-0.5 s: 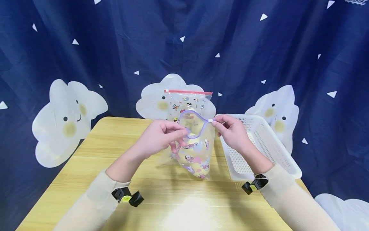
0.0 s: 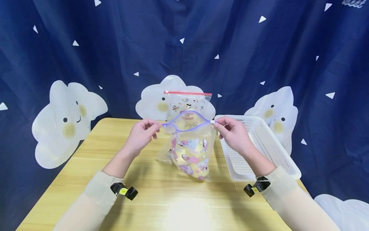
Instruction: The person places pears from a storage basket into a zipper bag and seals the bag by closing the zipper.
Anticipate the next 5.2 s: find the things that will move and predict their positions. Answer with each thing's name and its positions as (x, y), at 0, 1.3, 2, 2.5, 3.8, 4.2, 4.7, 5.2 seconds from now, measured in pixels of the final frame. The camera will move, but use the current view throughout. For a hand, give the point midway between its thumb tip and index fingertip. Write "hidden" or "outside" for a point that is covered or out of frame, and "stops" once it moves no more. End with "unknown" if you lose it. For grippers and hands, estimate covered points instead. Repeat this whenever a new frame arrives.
clear cartoon-printed bag with purple zipper, containing pears: (190, 149) (186, 147) (186, 148) (188, 149) (190, 151) (194, 156) stops
left hand: (161, 127) (151, 124) (153, 126) (152, 122) (197, 120) (224, 127) (225, 128) (220, 128)
right hand: (213, 126) (226, 128) (225, 131) (228, 129) (227, 132) stops

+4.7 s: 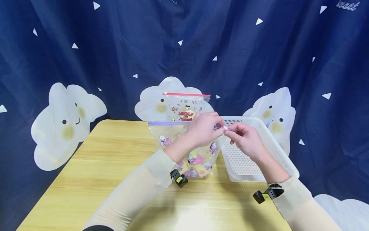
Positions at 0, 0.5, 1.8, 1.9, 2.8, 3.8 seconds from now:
clear cartoon-printed bag with purple zipper, containing pears: (193, 156) (191, 154) (187, 151) (186, 151) (187, 151) (187, 129)
left hand: (224, 128) (219, 128) (170, 124) (166, 124) (154, 132) (160, 108)
right hand: (225, 133) (224, 133) (225, 134) (225, 134) (225, 133) (214, 111)

